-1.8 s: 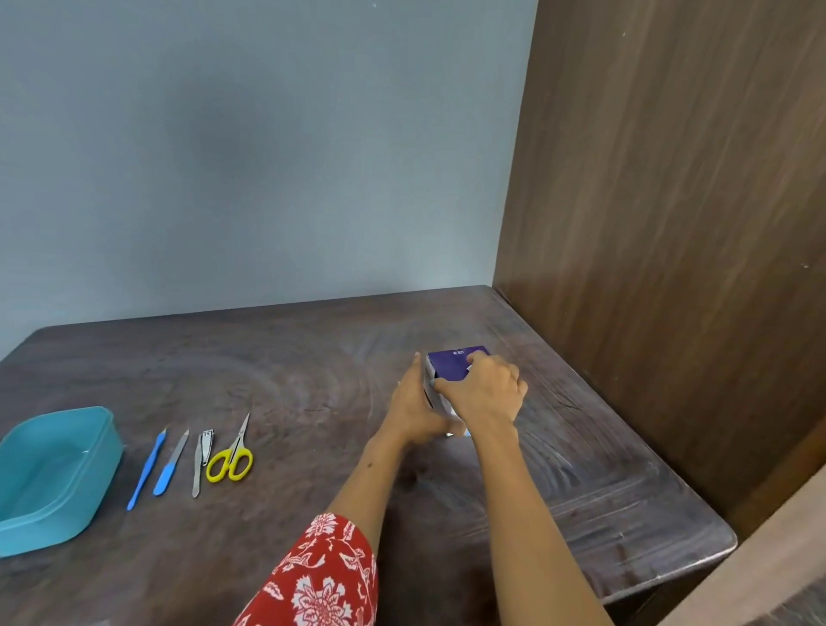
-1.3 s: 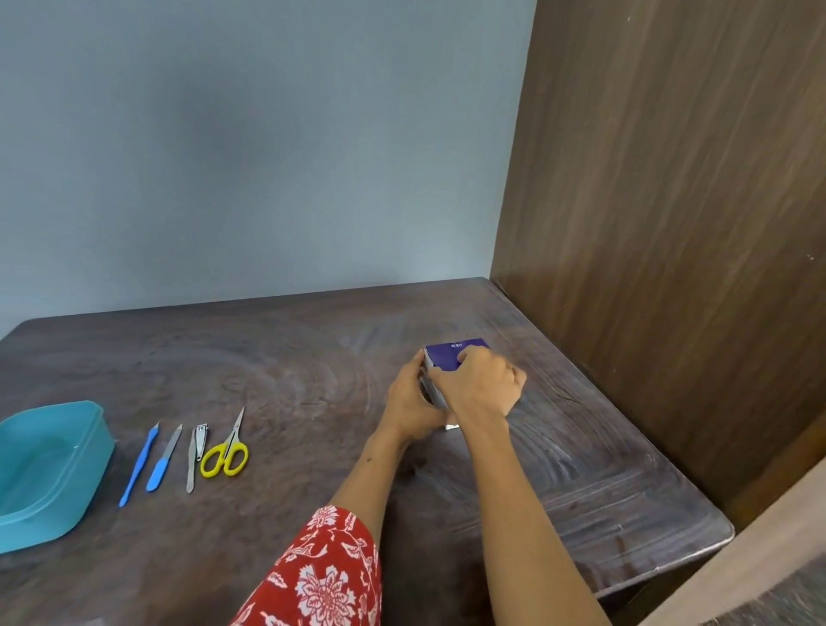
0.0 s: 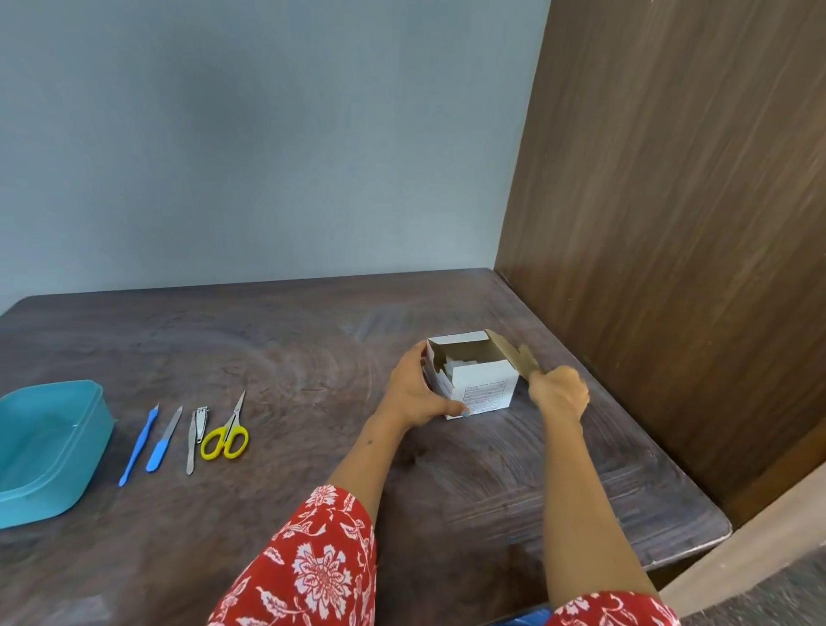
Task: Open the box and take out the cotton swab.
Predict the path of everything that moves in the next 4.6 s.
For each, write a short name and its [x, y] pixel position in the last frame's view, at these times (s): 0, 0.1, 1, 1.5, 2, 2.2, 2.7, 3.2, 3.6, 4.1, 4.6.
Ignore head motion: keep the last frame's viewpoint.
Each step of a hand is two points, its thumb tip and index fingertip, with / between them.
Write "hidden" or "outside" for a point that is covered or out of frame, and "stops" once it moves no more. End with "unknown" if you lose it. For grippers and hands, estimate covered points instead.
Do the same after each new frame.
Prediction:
purple and white cardboard box: [472, 376] [472, 375] [465, 378] [464, 378] [467, 378] [468, 378] [471, 377] [474, 374] [474, 374] [459, 365] [458, 368]
small white cotton swab pad: hidden hidden hidden hidden [461, 347] [462, 342] [482, 324] hidden hidden hidden hidden
left hand: [467, 410]/[443, 348] [467, 410]/[443, 347] [466, 411]/[448, 350] [466, 413]/[448, 350] [470, 413]/[447, 352] [467, 413]/[445, 351] [473, 413]/[448, 349] [469, 412]/[450, 352] [473, 413]/[450, 349] [466, 413]/[449, 350] [467, 408]/[430, 316]
right hand: [533, 375]/[546, 384] [532, 376]/[546, 382] [469, 360]/[472, 347] [466, 357]/[470, 345] [458, 340]/[461, 343] [463, 341]/[465, 339] [483, 321]/[482, 318] [591, 345]/[567, 360] [566, 306]/[550, 349] [452, 357]/[464, 350] [452, 354]/[456, 374]

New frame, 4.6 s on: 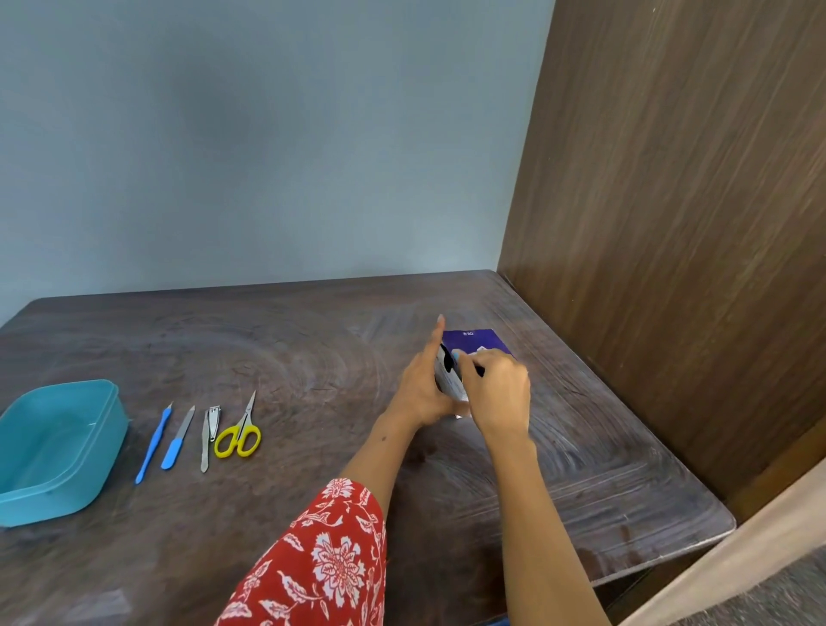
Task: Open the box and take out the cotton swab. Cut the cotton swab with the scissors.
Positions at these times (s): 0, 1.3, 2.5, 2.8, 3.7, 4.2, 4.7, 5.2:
purple and white cardboard box: [467, 367] [469, 367] [469, 368] [472, 368] [484, 371] stops
left hand: [475, 407]/[438, 317] [492, 397]/[451, 333] [476, 392]/[449, 334] [477, 395]/[451, 333] [331, 343]/[318, 320] [150, 423]/[149, 409] [216, 423]/[225, 417] [224, 415]/[231, 410]
right hand: [460, 354]/[464, 373] [472, 344]/[469, 347] [469, 351]/[470, 339] [465, 364]/[457, 368] [376, 297]/[364, 283] [218, 384]/[205, 377] [246, 417]/[259, 412] [259, 420]/[263, 414]

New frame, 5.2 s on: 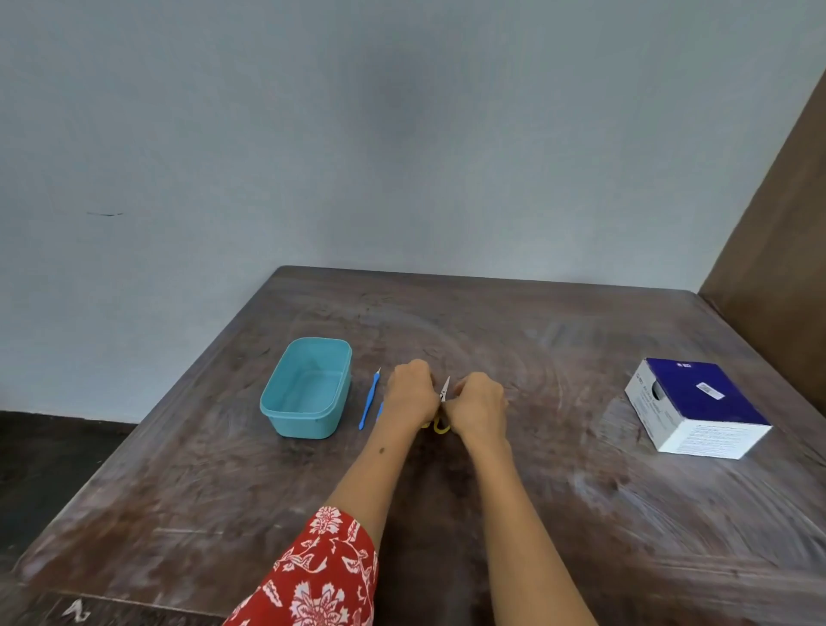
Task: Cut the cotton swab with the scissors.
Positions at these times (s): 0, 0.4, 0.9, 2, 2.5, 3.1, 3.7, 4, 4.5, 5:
small white cotton swab pad: hidden hidden [473, 392] [449, 367] [446, 364] [448, 363] [452, 367] [451, 359] stops
yellow-handled scissors: [441, 408] [439, 411] [445, 409] [449, 388] [450, 396] [450, 398] [453, 398] [452, 397] [453, 404] [453, 411]
left hand: [424, 391]/[426, 387] [424, 391]/[425, 392] [442, 393]/[446, 399] [457, 400]/[456, 389] [455, 407]/[453, 394] [450, 409]/[449, 395] [452, 407]/[453, 393] [452, 408]/[451, 393] [451, 414]/[449, 397] [450, 423]/[451, 405]
right hand: [452, 402]/[453, 397] [440, 404]/[450, 398] [443, 393]/[456, 385] [458, 371]/[455, 355] [461, 362]/[459, 357] [453, 360]/[451, 357] [456, 364]/[454, 364] [455, 355]/[452, 356] stops

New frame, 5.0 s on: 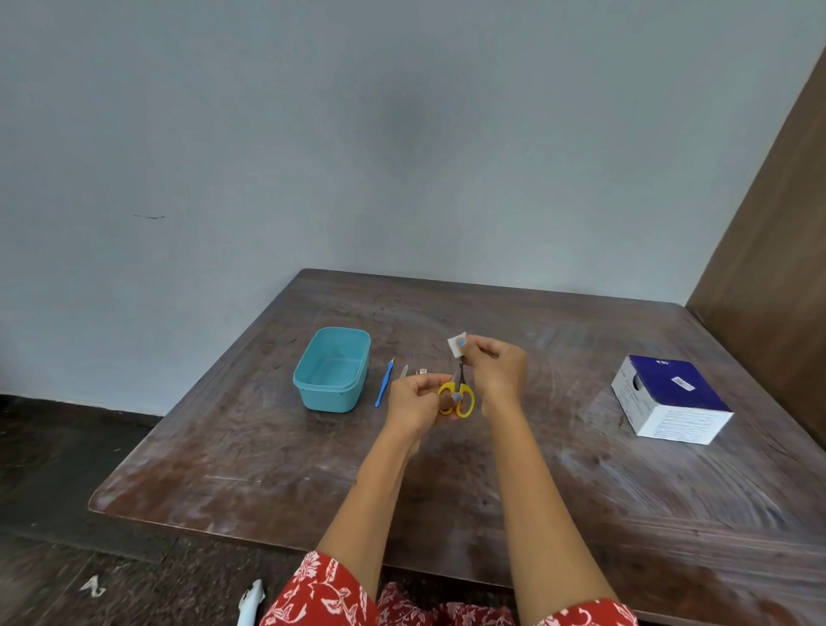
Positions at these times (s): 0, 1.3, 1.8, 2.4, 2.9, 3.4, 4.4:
small white cotton swab pad: [458, 345] [452, 355] [452, 368] [455, 368] [455, 368] [452, 374] [460, 366]
yellow-handled scissors: [458, 388] [456, 371] [447, 368] [447, 367] [441, 360] [437, 357] [442, 353]
left hand: [456, 398]/[457, 384] [449, 378]/[453, 369] [441, 373]/[445, 365] [441, 374]/[443, 367] [434, 368]/[437, 359] [434, 371]/[431, 362] [442, 367]/[440, 358]
right hand: [461, 342]/[461, 342] [462, 356]/[457, 356] [450, 369]/[449, 369] [455, 365]/[452, 367] [459, 369]/[456, 369] [454, 378]/[449, 379] [448, 375]/[447, 370]

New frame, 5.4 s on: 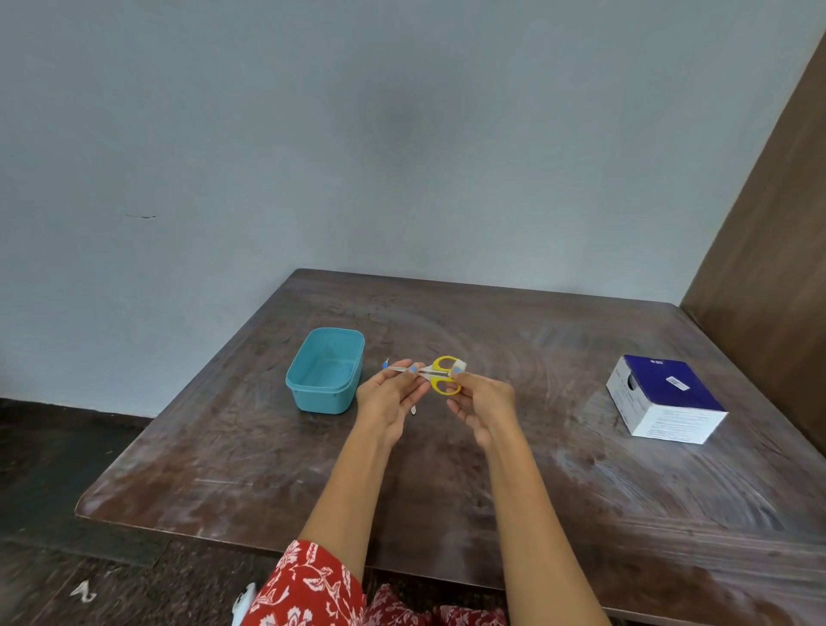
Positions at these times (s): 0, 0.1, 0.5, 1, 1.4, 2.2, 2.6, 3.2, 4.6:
small white cotton swab pad: [458, 368] [457, 372] [437, 373] [422, 367] [420, 363] [419, 358] [419, 355] [444, 369] [444, 366]
yellow-handled scissors: [436, 374] [435, 375] [428, 383] [429, 388] [423, 378] [426, 376] [424, 377] [434, 373] [438, 393]
left hand: [417, 372]/[413, 363] [414, 370]/[414, 363] [417, 365]/[416, 359] [422, 367]/[422, 361] [421, 363]/[421, 356] [419, 359]/[417, 353] [418, 354]/[417, 348] [436, 383]/[435, 355] [442, 397]/[441, 385]
right hand: [451, 374]/[451, 377] [450, 382]/[451, 383] [445, 373]/[448, 396] [437, 387]/[431, 380] [430, 383]/[425, 377] [424, 399]/[421, 393] [424, 405]/[425, 403] [450, 369]/[442, 368] [453, 363]/[448, 358]

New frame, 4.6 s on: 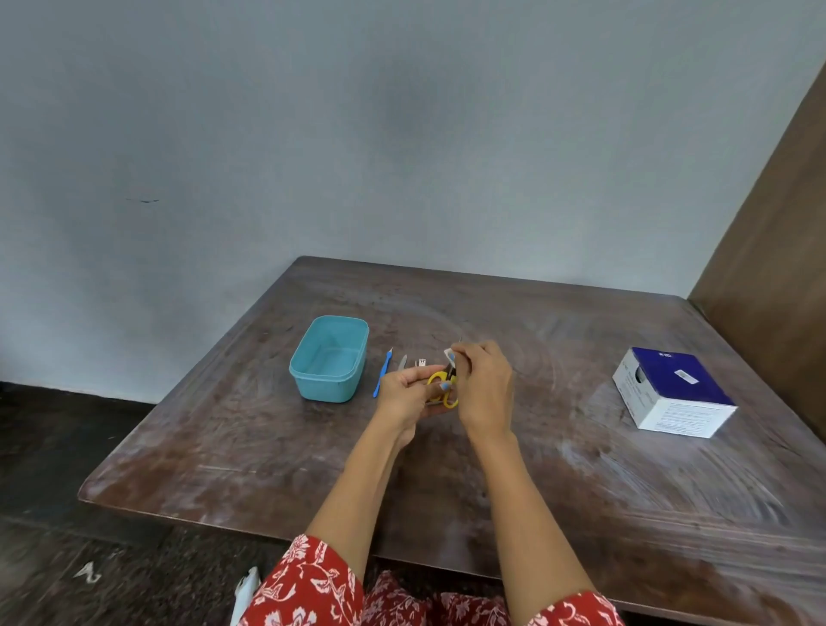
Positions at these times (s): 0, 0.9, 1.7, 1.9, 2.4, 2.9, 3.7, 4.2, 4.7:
small white cotton swab pad: [450, 356] [443, 359] [450, 358] [452, 348] [444, 349] [448, 348] [443, 372] [439, 365] [438, 374]
yellow-handled scissors: [444, 383] [441, 375] [442, 382] [437, 372] [443, 375] [443, 381] [433, 368] [427, 359] [425, 356]
left hand: [448, 387]/[446, 375] [443, 378]/[444, 366] [455, 396]/[449, 373] [433, 386]/[439, 394] [453, 385]/[462, 380] [453, 391]/[464, 386] [428, 372]/[439, 356] [425, 365]/[434, 348] [423, 361]/[432, 344]
right hand: [459, 353]/[455, 348] [453, 360]/[446, 355] [459, 354]/[450, 355] [459, 347]/[454, 343] [452, 349]/[445, 342] [458, 347]/[454, 340] [447, 361]/[444, 359] [436, 360]/[435, 359] [440, 375]/[440, 368]

